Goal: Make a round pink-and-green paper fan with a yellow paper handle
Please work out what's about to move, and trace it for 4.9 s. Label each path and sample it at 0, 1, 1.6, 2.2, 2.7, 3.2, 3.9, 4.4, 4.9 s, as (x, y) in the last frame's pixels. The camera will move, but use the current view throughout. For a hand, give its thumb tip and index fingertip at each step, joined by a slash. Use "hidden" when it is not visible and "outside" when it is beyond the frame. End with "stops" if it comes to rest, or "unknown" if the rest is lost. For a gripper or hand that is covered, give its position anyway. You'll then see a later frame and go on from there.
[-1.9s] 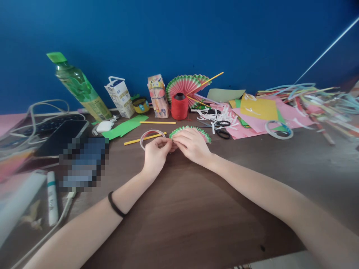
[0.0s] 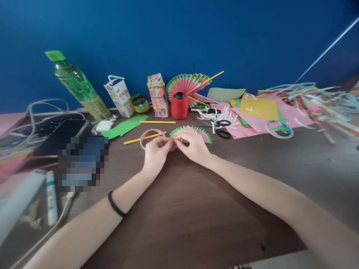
pink-and-green pleated paper fan: (195, 132) (195, 133) (194, 131) (180, 127) (180, 128) (180, 128) (174, 128) (177, 133) (177, 135)
white tape backing strip: hidden hidden (177, 139) (189, 120) (223, 109) hidden hidden hidden hidden
left hand: (175, 140)/(173, 142) (176, 139)/(173, 142) (174, 138)/(171, 140) (161, 134)/(161, 135) (161, 133)/(160, 134) (159, 132)/(159, 133) (156, 132)/(157, 128) (170, 139)/(177, 124) (167, 139)/(173, 123)
right hand: (175, 140)/(174, 144) (176, 139)/(175, 143) (180, 135)/(178, 139) (195, 117)/(194, 117) (226, 102)/(224, 105) (192, 124)/(190, 116) (187, 130)/(180, 126) (183, 132)/(174, 127) (183, 133)/(175, 132)

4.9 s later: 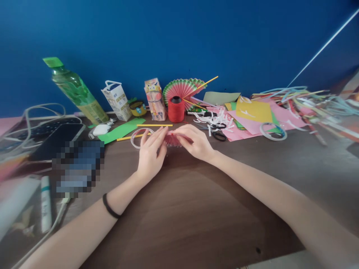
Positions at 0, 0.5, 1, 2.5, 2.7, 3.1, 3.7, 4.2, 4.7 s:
white tape backing strip: hidden hidden hidden (181, 140) (180, 140) (182, 137) (183, 135) (182, 138) (176, 133)
left hand: (163, 142)/(170, 127) (165, 142)/(169, 138) (165, 141)/(167, 138) (166, 141)/(168, 142) (166, 141)/(166, 141) (166, 141)/(169, 135) (157, 137)/(163, 130) (169, 143)/(171, 136) (167, 142)/(167, 137)
right hand: (179, 137)/(171, 136) (177, 141)/(169, 139) (177, 141)/(170, 140) (175, 145)/(173, 138) (174, 145)/(173, 138) (174, 141)/(174, 134) (176, 139)/(174, 132) (175, 141)/(172, 140) (179, 135)/(174, 132)

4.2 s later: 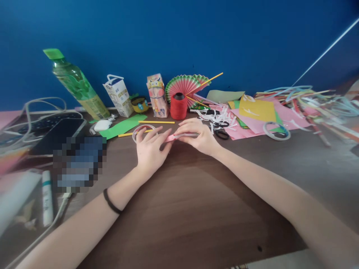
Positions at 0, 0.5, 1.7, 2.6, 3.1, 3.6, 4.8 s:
white tape backing strip: (185, 135) (178, 130) hidden hidden hidden hidden hidden
left hand: (171, 140)/(173, 132) (169, 138)/(169, 134) (174, 143)/(175, 138) (176, 144)/(176, 141) stops
right hand: (177, 138)/(175, 137) (182, 132)/(177, 128) (176, 141)/(179, 139) (178, 144)/(181, 141) (181, 145)/(181, 140) (179, 145)/(181, 141) (179, 147)/(182, 144)

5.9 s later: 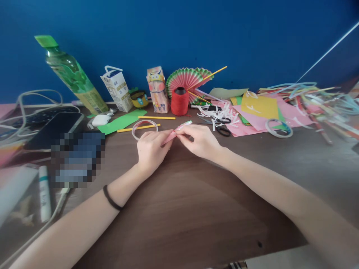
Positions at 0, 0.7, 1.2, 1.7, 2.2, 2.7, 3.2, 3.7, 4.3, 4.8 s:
right hand: (179, 135)/(176, 138) (179, 134)/(176, 138) (179, 135)/(178, 138) (180, 134)/(179, 138) (179, 132)/(177, 133) (180, 132)/(176, 132) (180, 133)/(176, 133) (179, 133)/(176, 134) (181, 133)/(178, 134) (182, 130)/(179, 131)

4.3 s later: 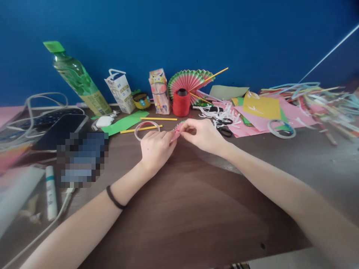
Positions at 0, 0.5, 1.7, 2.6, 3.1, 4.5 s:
pink-and-green pleated paper fan: (177, 132) (177, 132) (183, 132) (182, 137) (184, 129) (182, 134)
yellow paper handle stick: (159, 119) (159, 119) (159, 119) (154, 117) (182, 107) (193, 126)
white tape backing strip: hidden (183, 127) (214, 108) hidden hidden hidden
left hand: (176, 135)/(174, 136) (175, 135)/(174, 135) (176, 137)/(177, 133) (179, 141)/(184, 137) (176, 136)/(177, 127) (176, 137)/(178, 130)
right hand: (184, 134)/(180, 135) (184, 131)/(181, 132) (218, 110)/(215, 113) (156, 121)/(157, 116) (191, 116)/(185, 116) (194, 126)/(199, 119)

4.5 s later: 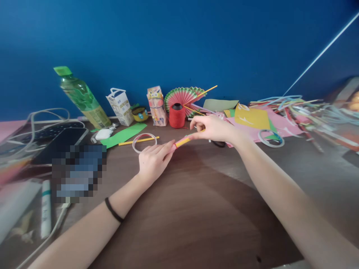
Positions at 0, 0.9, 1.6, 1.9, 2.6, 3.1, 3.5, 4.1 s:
pink-and-green pleated paper fan: (177, 146) (180, 150) (179, 152) (174, 148) (163, 146) (164, 139) (161, 137) (167, 120)
yellow paper handle stick: (186, 140) (187, 141) (188, 140) (184, 137) (177, 149) (172, 135) (174, 133) (185, 122)
left hand: (172, 149)/(174, 142) (174, 150)/(175, 142) (172, 146)/(174, 137) (167, 142)/(168, 135) (157, 134)/(156, 127) (160, 135)/(156, 121) (146, 127)/(140, 119) (154, 145)/(156, 135)
right hand: (188, 138)/(193, 132) (189, 140)/(194, 140) (188, 140)/(193, 143) (188, 138)/(180, 138) (172, 147)/(159, 136) (170, 140)/(162, 127) (173, 137)/(166, 126) (182, 125)/(178, 120)

